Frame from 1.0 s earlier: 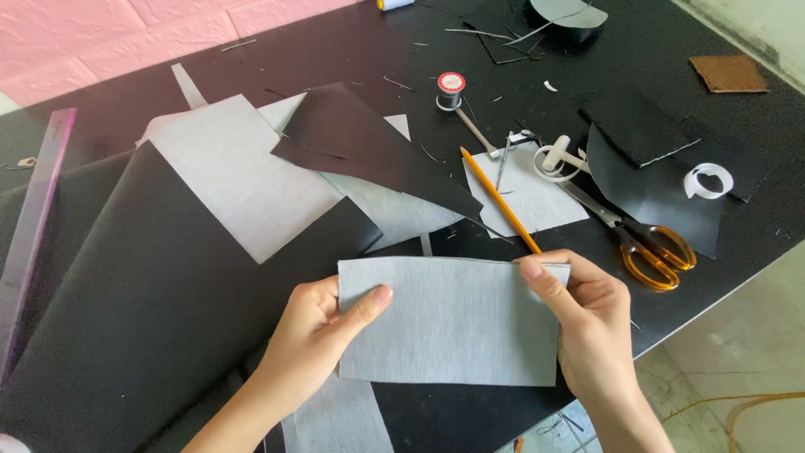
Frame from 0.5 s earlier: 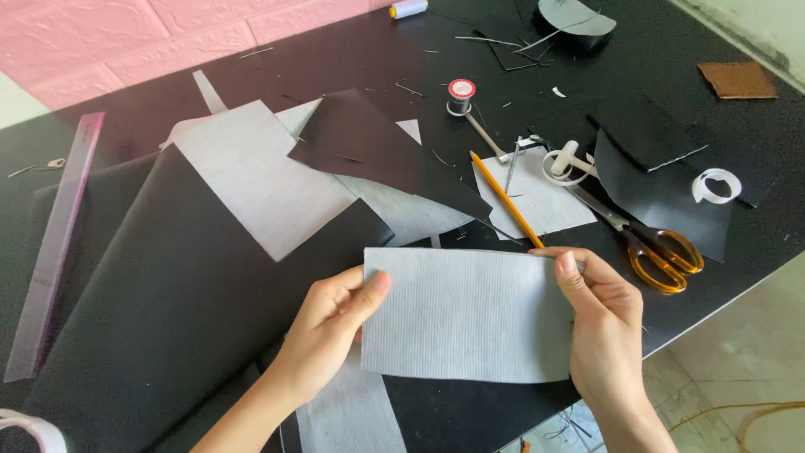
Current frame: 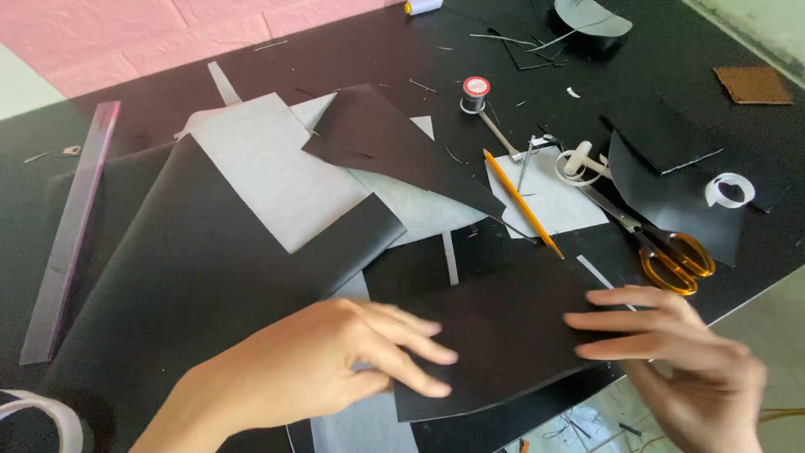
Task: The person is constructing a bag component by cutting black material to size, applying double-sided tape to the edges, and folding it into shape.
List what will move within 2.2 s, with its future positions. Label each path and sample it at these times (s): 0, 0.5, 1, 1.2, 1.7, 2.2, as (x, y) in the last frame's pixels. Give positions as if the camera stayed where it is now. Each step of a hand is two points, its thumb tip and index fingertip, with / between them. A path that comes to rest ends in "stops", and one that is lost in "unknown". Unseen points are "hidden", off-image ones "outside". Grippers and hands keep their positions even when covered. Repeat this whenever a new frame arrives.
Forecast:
rectangular black leather piece with grey backing: (493, 340) (477, 340) (475, 338) (477, 338) (474, 341) (479, 345)
left hand: (395, 383)/(440, 384) (403, 365)/(430, 317) (398, 386)/(430, 317) (400, 392)/(431, 319) (398, 396)/(430, 330) (433, 353)/(432, 293)
right hand: (620, 340)/(587, 350) (465, 394)/(456, 348) (440, 410)/(455, 348) (453, 404)/(461, 350) (590, 354)/(614, 335) (579, 352)/(583, 323)

